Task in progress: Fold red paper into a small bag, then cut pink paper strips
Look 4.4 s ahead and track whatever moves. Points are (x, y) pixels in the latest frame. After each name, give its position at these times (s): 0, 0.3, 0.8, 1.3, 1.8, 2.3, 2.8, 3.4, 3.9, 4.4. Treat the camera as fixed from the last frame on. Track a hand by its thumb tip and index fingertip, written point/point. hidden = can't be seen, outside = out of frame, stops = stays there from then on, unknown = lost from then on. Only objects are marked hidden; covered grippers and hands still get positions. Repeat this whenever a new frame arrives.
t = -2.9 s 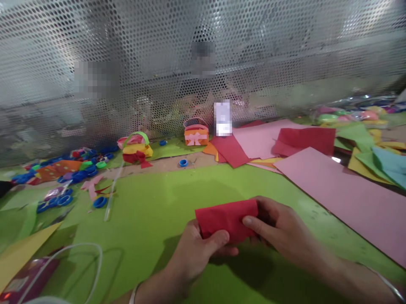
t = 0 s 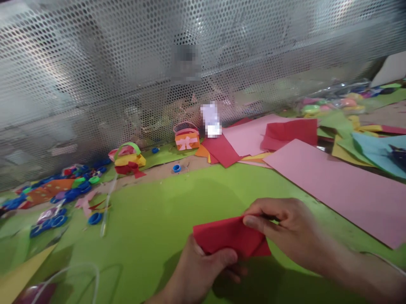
folded red paper: (230, 237) (241, 251) (248, 275) (257, 284) (260, 295) (250, 253) (233, 235) (243, 232) (223, 216) (226, 215)
left hand: (244, 251)/(240, 243) (245, 272)/(248, 270) outside (262, 302)/outside outside (246, 248)/(245, 266) (196, 211)/(235, 234) (212, 221)/(229, 228) (200, 214)/(211, 217) (208, 214)/(217, 216)
right hand: (244, 213)/(249, 231) (239, 231)/(237, 236) (244, 289)/(242, 271) (241, 281)/(253, 291) (241, 256)/(255, 284) (239, 230)/(260, 240) (237, 220)/(259, 230) (240, 195)/(244, 208) (241, 189)/(248, 204) (239, 201)/(255, 205)

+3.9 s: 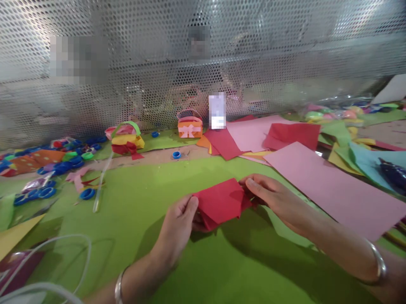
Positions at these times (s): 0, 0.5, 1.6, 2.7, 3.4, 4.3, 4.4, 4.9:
folded red paper: (220, 203) (224, 202) (233, 234) (222, 222) (223, 222) (228, 216) (225, 218) (227, 230)
left hand: (197, 199)/(208, 204) (207, 199)/(213, 203) (220, 222)/(223, 233) (214, 239)/(216, 223) (211, 241)/(214, 220) (219, 226)/(221, 217) (226, 227)/(222, 218) (227, 234)/(211, 200)
right hand: (242, 178)/(246, 194) (239, 190)/(253, 195) (239, 216)/(242, 211) (232, 219)/(227, 227) (252, 213)/(225, 201) unknown

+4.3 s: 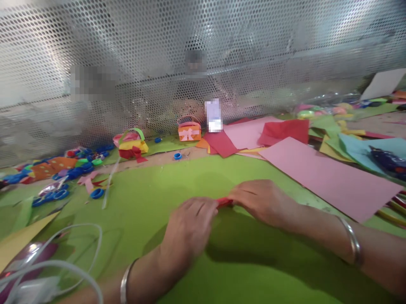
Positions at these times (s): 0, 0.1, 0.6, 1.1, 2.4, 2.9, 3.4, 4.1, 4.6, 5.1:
folded red paper: (224, 203) (221, 205) (223, 215) (210, 199) (196, 196) (200, 198) (203, 202) (208, 209) (209, 211) (207, 219)
scissors with yellow and red handles: (391, 213) (391, 213) (391, 213) (391, 213) (391, 213) (311, 216) (256, 218) (251, 231) (252, 234) (332, 168)
left hand: (215, 210)/(218, 206) (221, 210)/(218, 205) (222, 217)/(208, 191) (218, 203)/(212, 195) (207, 199)/(201, 199) (210, 202)/(205, 195) (218, 208)/(215, 207) (220, 219)/(220, 217) (222, 222)/(223, 217) (227, 227)/(226, 223)

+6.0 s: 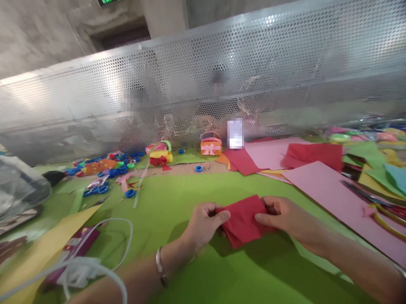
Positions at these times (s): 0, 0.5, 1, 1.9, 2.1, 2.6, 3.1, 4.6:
folded red paper: (245, 220) (247, 236) (257, 216) (254, 223) (252, 217) (251, 223) (225, 202) (218, 209)
large pink paper sheet: (343, 203) (343, 203) (343, 203) (343, 203) (343, 203) (343, 203) (343, 203) (317, 194)
left hand: (234, 209)/(230, 218) (254, 255)/(244, 220) (207, 193)/(217, 194) (211, 192)/(217, 195) (220, 196)/(222, 196) (241, 242)/(247, 215) (219, 214)/(223, 200) (258, 272)/(266, 278)
right hand: (252, 220)/(247, 212) (255, 231)/(245, 220) (264, 216)/(263, 219) (261, 225)/(252, 219) (256, 215)/(250, 211) (244, 211)/(244, 208) (338, 199)/(340, 190) (306, 205)/(306, 194)

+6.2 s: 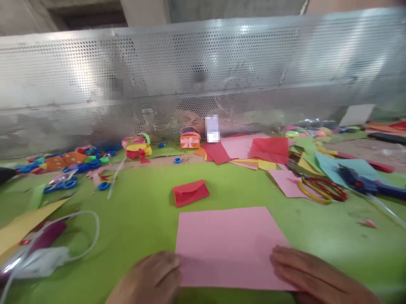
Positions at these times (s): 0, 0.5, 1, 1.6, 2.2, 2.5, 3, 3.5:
large pink paper sheet: (228, 247) (220, 241) (215, 238) (205, 218) (198, 219) (196, 221) (198, 218) (203, 213)

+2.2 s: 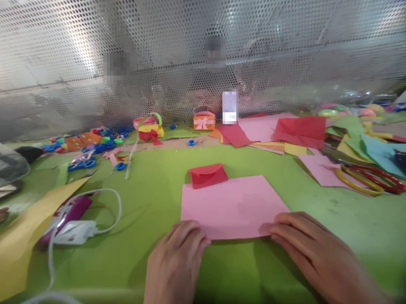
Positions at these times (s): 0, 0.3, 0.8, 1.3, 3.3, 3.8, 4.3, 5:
large pink paper sheet: (232, 208) (230, 209) (230, 208) (230, 208) (235, 210) (225, 205) (226, 216) (227, 219)
left hand: (199, 237)/(205, 239) (200, 229)/(203, 240) (198, 231)/(199, 240) (199, 230)/(198, 236) (204, 278)/(190, 234) unknown
right hand: (276, 233)/(264, 231) (267, 223)/(269, 230) (267, 224)/(271, 231) (275, 218)/(285, 229) unknown

